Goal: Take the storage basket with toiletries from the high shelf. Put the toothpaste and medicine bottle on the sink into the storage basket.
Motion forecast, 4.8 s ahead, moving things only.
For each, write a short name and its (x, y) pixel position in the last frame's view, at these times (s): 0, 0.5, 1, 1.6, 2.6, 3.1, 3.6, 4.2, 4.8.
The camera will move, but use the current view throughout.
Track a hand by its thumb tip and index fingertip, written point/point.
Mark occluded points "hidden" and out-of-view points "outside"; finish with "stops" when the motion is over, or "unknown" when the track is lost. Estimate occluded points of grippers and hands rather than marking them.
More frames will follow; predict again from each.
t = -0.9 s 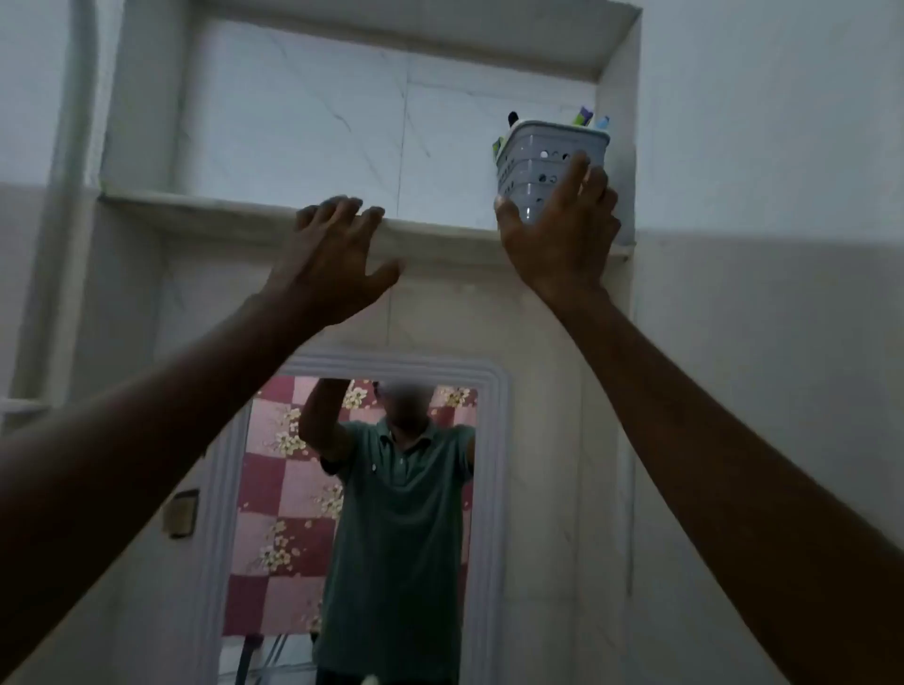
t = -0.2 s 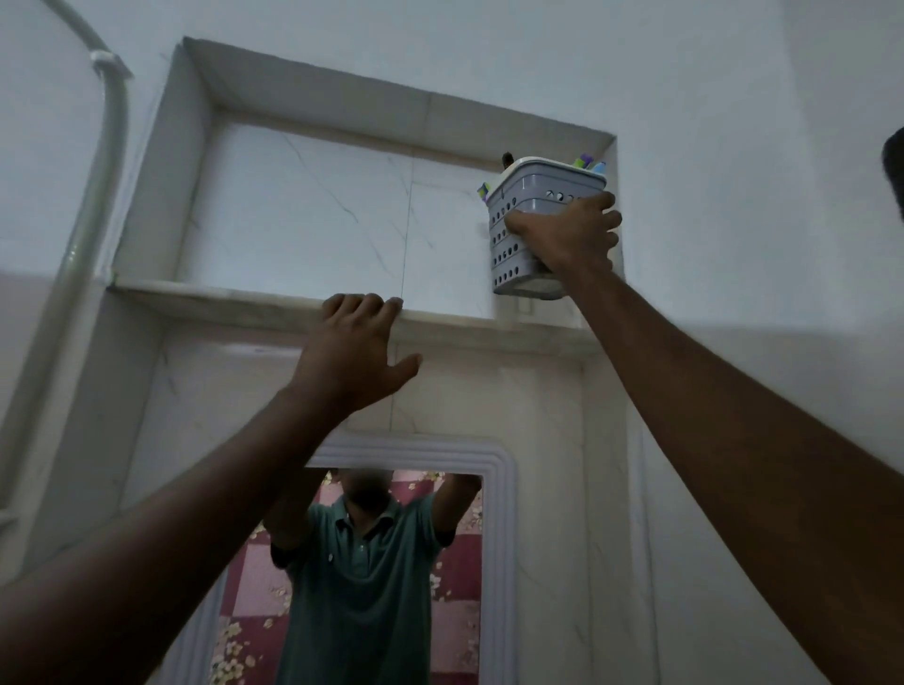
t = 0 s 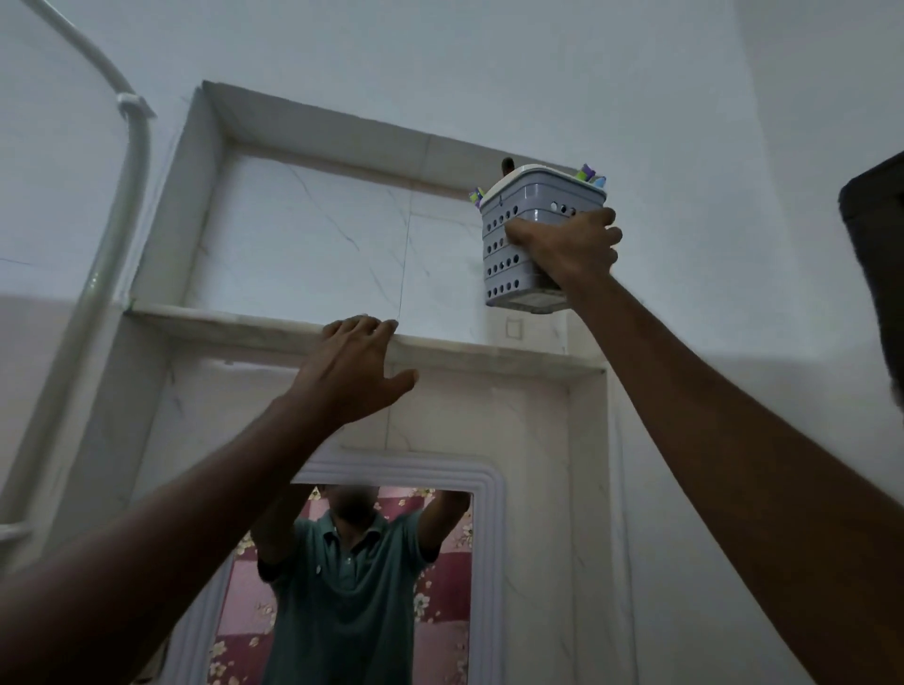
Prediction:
gray perforated toiletry basket: (540, 237) (527, 437) outside outside outside outside outside outside outside
left hand: (417, 370)/(391, 323) (405, 533)/(379, 449) outside outside outside outside outside outside outside
right hand: (508, 225)/(591, 221) (504, 439)/(586, 394) outside outside outside outside outside outside outside

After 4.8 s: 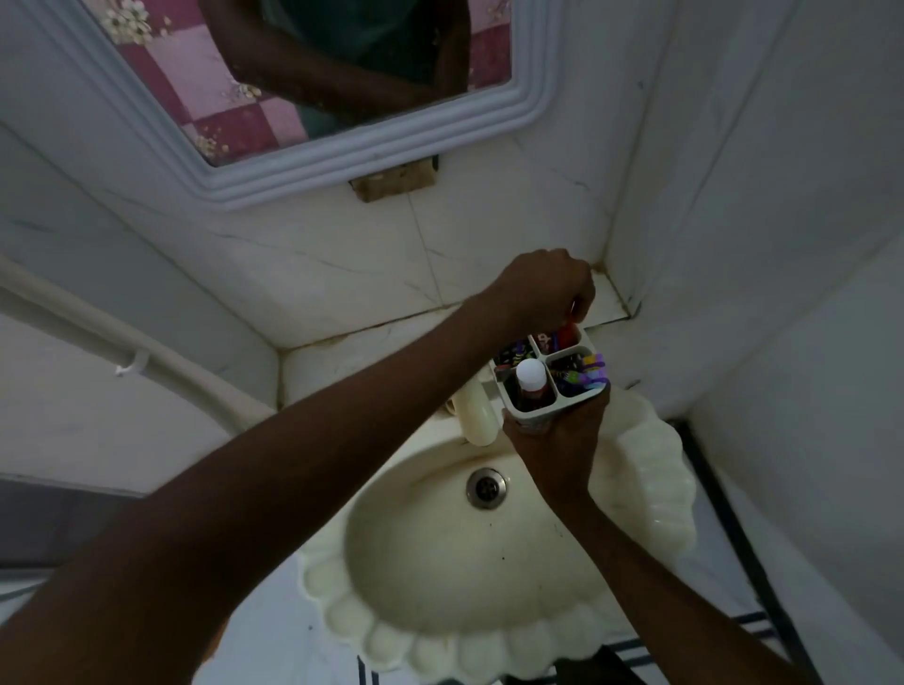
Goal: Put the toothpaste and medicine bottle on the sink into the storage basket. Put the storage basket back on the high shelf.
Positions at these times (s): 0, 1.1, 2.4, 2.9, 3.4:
gray perforated toiletry basket: (551, 376) (632, 63) hidden hidden hidden
blue and red tube with white cap: (533, 381) outside hidden hidden hidden
red toothpaste tube: (565, 329) outside hidden hidden hidden
left hand: (558, 306)/(573, 311) outside unknown
right hand: (504, 408)/(578, 370) (541, 121)/outside unknown

